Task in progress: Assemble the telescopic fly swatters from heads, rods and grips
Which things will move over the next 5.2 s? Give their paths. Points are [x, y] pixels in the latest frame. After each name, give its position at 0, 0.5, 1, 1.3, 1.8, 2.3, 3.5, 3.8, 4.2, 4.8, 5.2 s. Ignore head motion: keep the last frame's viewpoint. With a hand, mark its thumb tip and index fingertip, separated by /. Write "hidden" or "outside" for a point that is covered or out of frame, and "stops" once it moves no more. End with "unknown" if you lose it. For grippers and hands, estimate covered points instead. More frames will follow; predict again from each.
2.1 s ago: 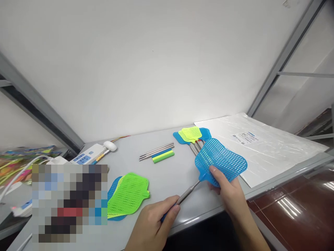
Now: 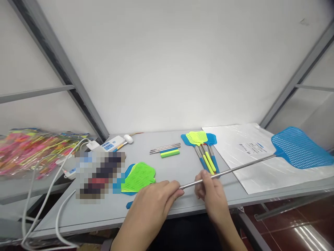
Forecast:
blue telescopic fly swatter: [235, 169] [243, 173] [233, 174] [245, 185] [241, 188] [247, 194] [202, 179] [204, 178] [214, 174] [192, 164] [204, 159]
left hand: [180, 190]/[176, 198] [156, 199]/[152, 208] [152, 201]/[151, 204] [181, 201]/[177, 208] [157, 203]/[156, 206] [152, 197]/[151, 199] [167, 193]/[166, 197] [168, 196]/[165, 197] [164, 193]/[164, 190] [128, 170]/[144, 169] [166, 172]/[172, 172]
right hand: [202, 171]/[201, 189] [274, 158]/[273, 174] [267, 158]/[263, 173] [208, 180]/[210, 202] unknown

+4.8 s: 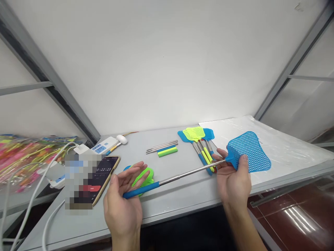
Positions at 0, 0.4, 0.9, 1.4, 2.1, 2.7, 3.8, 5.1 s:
blue telescopic fly swatter: [201, 169] [211, 162] [211, 135] [203, 143] [200, 143] stops
green grip: [168, 153] [168, 153] [168, 153] [168, 153] [168, 153] [168, 153] [170, 181] [180, 183]
telescopic metal rod: [162, 145] [162, 145] [162, 145] [162, 145] [159, 147] [160, 139] [168, 164] [202, 159]
left hand: [121, 174]/[140, 172] [164, 173]/[171, 173] [153, 171]/[154, 167] [151, 180]/[147, 169] [160, 183]/[155, 169] [158, 181]/[153, 168] [166, 176]/[169, 169] [181, 184]/[184, 186]
right hand: [240, 156]/[224, 152] [199, 171]/[188, 164] [212, 144]/[215, 142] [207, 145]/[210, 148] [167, 144]/[166, 141] [170, 138]/[168, 135] [165, 179]/[163, 179] [193, 159]/[191, 170]

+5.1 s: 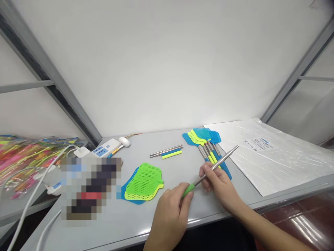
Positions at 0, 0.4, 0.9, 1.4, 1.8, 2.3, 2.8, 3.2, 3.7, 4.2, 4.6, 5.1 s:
green swatter head: [145, 181] [145, 181] [145, 181] [145, 181] [145, 181] [145, 182] [155, 185] [212, 151] [220, 148] [220, 152] [220, 157] [219, 155]
green grip: [188, 191] [188, 191] [187, 196] [185, 196] [166, 203] [165, 209] [164, 216] [163, 222] [171, 207] [170, 212] [172, 214] [175, 212]
telescopic metal rod: [215, 167] [208, 173] [205, 179] [199, 182] [173, 183] [122, 176] [122, 177] [167, 182] [188, 184] [188, 188] [190, 190] [193, 194]
left hand: [191, 194]/[194, 195] [191, 193]/[193, 195] [189, 199]/[193, 201] [188, 199]/[194, 205] [173, 195]/[178, 195] [126, 189]/[135, 188] [127, 186]/[137, 187] [165, 191]/[176, 197] [182, 199]/[183, 189] [182, 201]/[184, 192] [185, 202]/[191, 200] [189, 200]/[195, 206]
right hand: [203, 165]/[201, 178] [204, 172]/[193, 169] [212, 162]/[203, 177] [204, 165]/[199, 184] [175, 167]/[168, 180] [144, 219]/[136, 187] [172, 197]/[158, 193] [212, 157]/[211, 168] [222, 155]/[224, 172] [221, 159]/[226, 181] [210, 164]/[209, 169] [206, 169]/[209, 177]

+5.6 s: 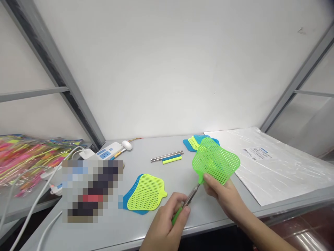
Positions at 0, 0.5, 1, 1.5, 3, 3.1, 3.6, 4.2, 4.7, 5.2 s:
green swatter head: [214, 162] [218, 176] [333, 147] outside outside outside hidden hidden outside outside
green grip: [177, 215] hidden hidden hidden hidden outside outside [65, 232] [83, 217] [111, 225]
telescopic metal rod: [191, 196] [198, 209] [234, 191] [235, 195] [261, 183] [261, 182] [263, 183] [251, 186] [240, 177] [252, 177]
left hand: [190, 205]/[189, 204] [203, 207]/[206, 223] [195, 224]/[188, 244] [183, 232]/[186, 225] [175, 221]/[167, 237] [176, 221]/[169, 237] [170, 221]/[168, 231] [137, 215]/[138, 209] [145, 201]/[144, 195] [169, 207]/[167, 200]
right hand: [204, 174]/[209, 183] [197, 195]/[202, 206] [273, 152]/[288, 173] [252, 165]/[258, 188] [279, 152]/[291, 175] [281, 151]/[293, 175] [257, 163]/[265, 188] [279, 159]/[288, 186] [265, 155]/[273, 179] [267, 155]/[272, 178]

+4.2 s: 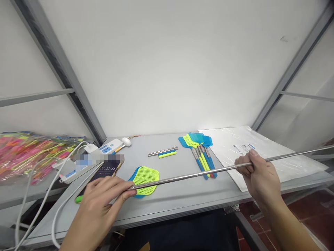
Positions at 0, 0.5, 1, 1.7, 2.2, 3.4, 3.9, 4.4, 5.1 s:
green swatter head: hidden outside [330, 133] [295, 141] [243, 154] [235, 151] [248, 149] [221, 159] [200, 128]
green grip: [81, 199] [94, 191] [115, 198] [120, 200] [138, 212] [133, 220] [154, 190] [164, 191] [215, 176]
telescopic metal rod: [224, 169] [218, 164] [228, 164] [213, 167] [198, 178] [197, 176] [196, 171] [187, 178] [207, 149]
left hand: [135, 192]/[136, 189] [142, 183]/[142, 180] [161, 188]/[160, 184] [164, 189]/[164, 184] [180, 191]/[179, 189] [178, 193]/[178, 191] [159, 188]/[162, 185] [171, 187]/[171, 187] [185, 184]/[187, 185]
right hand: [249, 149]/[255, 170] [241, 147]/[246, 166] [243, 147]/[245, 166] [269, 142]/[261, 144] [220, 157]/[204, 159] [234, 150]/[231, 153] [245, 147]/[247, 153] [215, 159]/[215, 167] [208, 157]/[211, 166]

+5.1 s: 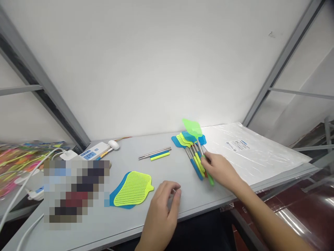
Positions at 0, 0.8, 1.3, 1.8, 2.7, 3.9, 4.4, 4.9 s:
green swatter head: [192, 128] [190, 136] stops
green grip: [210, 178] [202, 164] hidden hidden [189, 164] stops
telescopic metal rod: [200, 149] [196, 149] [191, 149] stops
neon yellow grip: [160, 156] [160, 156] [160, 156] [157, 160] [155, 146] [156, 182] [163, 192] [160, 194]
telescopic metal rod: [155, 154] [155, 154] [155, 154] [155, 154] [155, 155] [157, 189] [117, 196] [123, 195]
left hand: [179, 191]/[181, 191] [143, 184]/[142, 181] [147, 185]/[145, 183] [153, 191]/[147, 181] [139, 186]/[140, 178] [157, 190]/[162, 196] [115, 194]/[124, 193] [126, 191]/[132, 191]
right hand: [202, 158]/[206, 167] [199, 152]/[203, 157] [187, 152]/[195, 156] [164, 159]/[163, 157] [156, 151]/[159, 148] [148, 183]/[142, 183] [157, 193]/[153, 192] [159, 196]/[155, 197]

